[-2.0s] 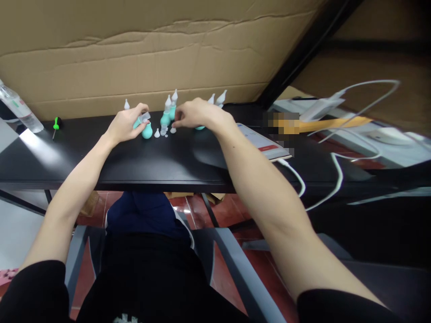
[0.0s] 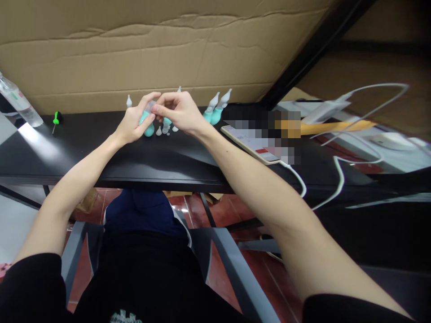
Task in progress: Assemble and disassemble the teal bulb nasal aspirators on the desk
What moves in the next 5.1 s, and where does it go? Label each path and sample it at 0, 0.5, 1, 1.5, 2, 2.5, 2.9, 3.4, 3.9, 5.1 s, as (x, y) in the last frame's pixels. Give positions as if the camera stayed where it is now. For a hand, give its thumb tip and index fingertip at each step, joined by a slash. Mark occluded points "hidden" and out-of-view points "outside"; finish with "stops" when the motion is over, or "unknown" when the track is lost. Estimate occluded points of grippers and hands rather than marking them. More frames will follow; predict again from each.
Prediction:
left hand: (152, 118)/(158, 97) (150, 119)/(159, 99) (149, 119)/(159, 101) (150, 121)/(159, 103) (150, 119)/(158, 105) (149, 123)/(159, 107) (149, 120)/(157, 104) (151, 117)/(158, 103) (150, 114)/(159, 101) (153, 119)/(154, 100)
right hand: (146, 108)/(153, 115) (146, 113)/(153, 118) (143, 114)/(152, 118) (145, 114)/(153, 119) (145, 116)/(152, 118) (146, 114)/(151, 117) (143, 115)/(150, 115) (140, 115)/(150, 115) (142, 112)/(146, 111) (166, 137)/(172, 129)

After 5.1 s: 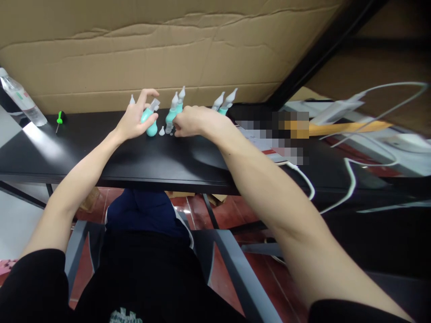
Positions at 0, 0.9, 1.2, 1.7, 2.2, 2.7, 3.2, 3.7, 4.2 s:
teal rubber bulb: (146, 115) (149, 122) (151, 118) (137, 110) (125, 138) (125, 138) (133, 130) (137, 129) (136, 131)
teal rubber bulb: (211, 118) (211, 118) (211, 118) (211, 118) (211, 118) (211, 118) (220, 122) (215, 106) (143, 114)
clear plastic aspirator chamber: (154, 105) (158, 114) (162, 113) (180, 105) (188, 128) (189, 125) (189, 125) (189, 125) hidden
clear plastic aspirator chamber: (215, 108) (215, 108) (215, 108) (215, 108) (215, 108) (215, 108) (192, 106) (170, 103) (148, 101)
white pointed nozzle tip: (220, 100) (220, 100) (220, 100) (220, 100) (220, 100) (220, 100) (196, 96) (174, 92) (152, 88)
left hand: (156, 119)/(158, 100) (157, 127)/(161, 101) (162, 121)/(162, 98) (148, 107)/(150, 105) (140, 106)/(139, 114) (144, 120)/(131, 125) (133, 140)/(137, 132) (135, 137)/(139, 125) (145, 89)/(151, 101)
right hand: (169, 137)/(175, 128) (152, 107)/(157, 115) (153, 101)/(159, 112) (174, 104)/(183, 109) (185, 130)/(189, 131) (200, 111)/(209, 119) (199, 127)/(216, 127) (206, 109)/(211, 110) (144, 125)/(138, 124)

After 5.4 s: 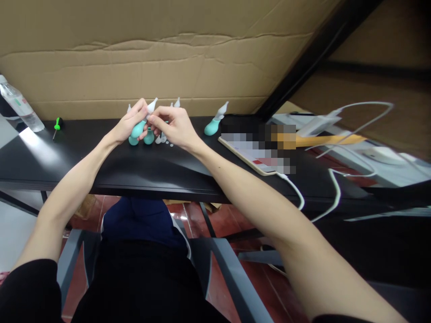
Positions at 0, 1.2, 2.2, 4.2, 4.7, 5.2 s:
teal rubber bulb: (139, 129) (138, 121) (141, 124) (130, 121) (128, 123) hidden
clear plastic aspirator chamber: (147, 116) (147, 115) (146, 120) (141, 108) (142, 108) (163, 134)
white pointed nozzle tip: (152, 106) (157, 113) hidden (149, 101) (150, 102) (171, 132)
left hand: (146, 107)/(145, 117) (156, 118)/(149, 120) (158, 121)/(147, 127) (146, 107)/(146, 105) (148, 108)/(148, 107) (166, 136)/(166, 135)
right hand: (144, 117)/(150, 128) (149, 97)/(160, 113) (145, 118)/(153, 120) unknown

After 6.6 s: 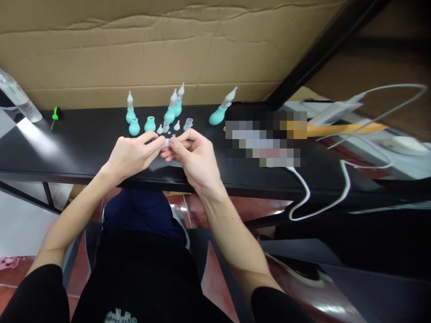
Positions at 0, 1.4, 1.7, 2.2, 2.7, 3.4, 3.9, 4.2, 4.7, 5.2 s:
clear plastic aspirator chamber: (162, 143) hidden (155, 109) hidden hidden (148, 104) hidden hidden hidden hidden
white pointed nozzle tip: (168, 143) (179, 118) (180, 122) (181, 128) stops
white pointed nozzle tip: (160, 129) (160, 129) (160, 129) (160, 129) (160, 129) (159, 129) (159, 130) (161, 130) (175, 100) (162, 128)
left hand: (157, 146)/(157, 148) (156, 109)/(157, 111) (157, 103)/(159, 105) (156, 113)/(158, 112) (155, 113)/(156, 115) (147, 98)/(148, 104) (146, 98)/(146, 106) (145, 94)/(147, 100) (144, 93)/(143, 101) (145, 95)/(141, 104)
right hand: (165, 136)/(176, 146) (177, 117)/(177, 118) (167, 116)/(172, 115) (180, 127)/(179, 129) (154, 111)/(154, 108) (163, 134)/(163, 134) (164, 134)/(162, 135) (158, 125)/(156, 125) (165, 105)/(172, 107) (156, 122)/(163, 122)

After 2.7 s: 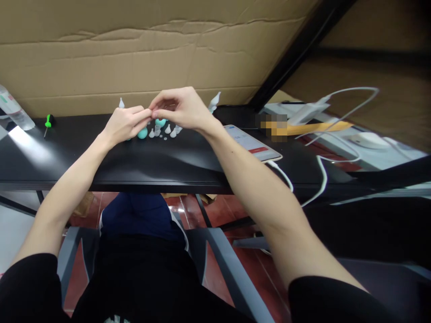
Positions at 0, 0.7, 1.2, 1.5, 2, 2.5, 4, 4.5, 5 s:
teal rubber bulb: hidden hidden (129, 115) (127, 111) (127, 111) (127, 111) (120, 112) (126, 115) (130, 119)
white pointed nozzle tip: (152, 134) (152, 134) (152, 135) (153, 135) (165, 106) (154, 132) (150, 135) stops
left hand: (146, 119)/(148, 121) (139, 105)/(140, 111) (137, 105)/(138, 112) (136, 101)/(138, 107) (135, 101)/(135, 108) (136, 102)/(133, 111) (138, 103)/(133, 113) (124, 93)/(138, 99) (131, 91)/(143, 101)
right hand: (146, 117)/(146, 114) (155, 139)/(155, 139) (156, 139)/(155, 139) (150, 130)/(149, 130) (156, 111)/(163, 113) (148, 128)/(155, 127) unknown

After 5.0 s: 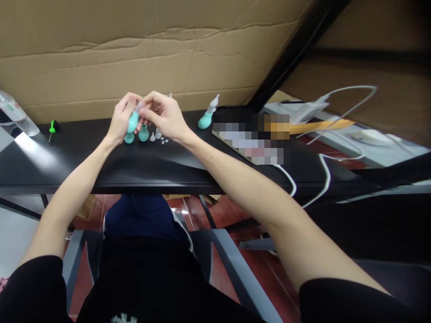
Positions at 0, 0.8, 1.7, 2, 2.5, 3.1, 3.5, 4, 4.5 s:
teal rubber bulb: (133, 123) (137, 125) (139, 126) (141, 118) (143, 120) (146, 122) (147, 124) (113, 118) (115, 127)
clear plastic aspirator chamber: (139, 109) (145, 109) (151, 105) (149, 111) (152, 115) (152, 111) (167, 96) (169, 115) (165, 128)
left hand: (133, 96)/(145, 105) (145, 93)/(148, 109) (161, 96)/(151, 89) (154, 121)/(159, 79) (150, 126)/(165, 91) (153, 126)/(161, 87) (152, 132)/(163, 90) (127, 104)/(127, 88) (119, 132)/(122, 98)

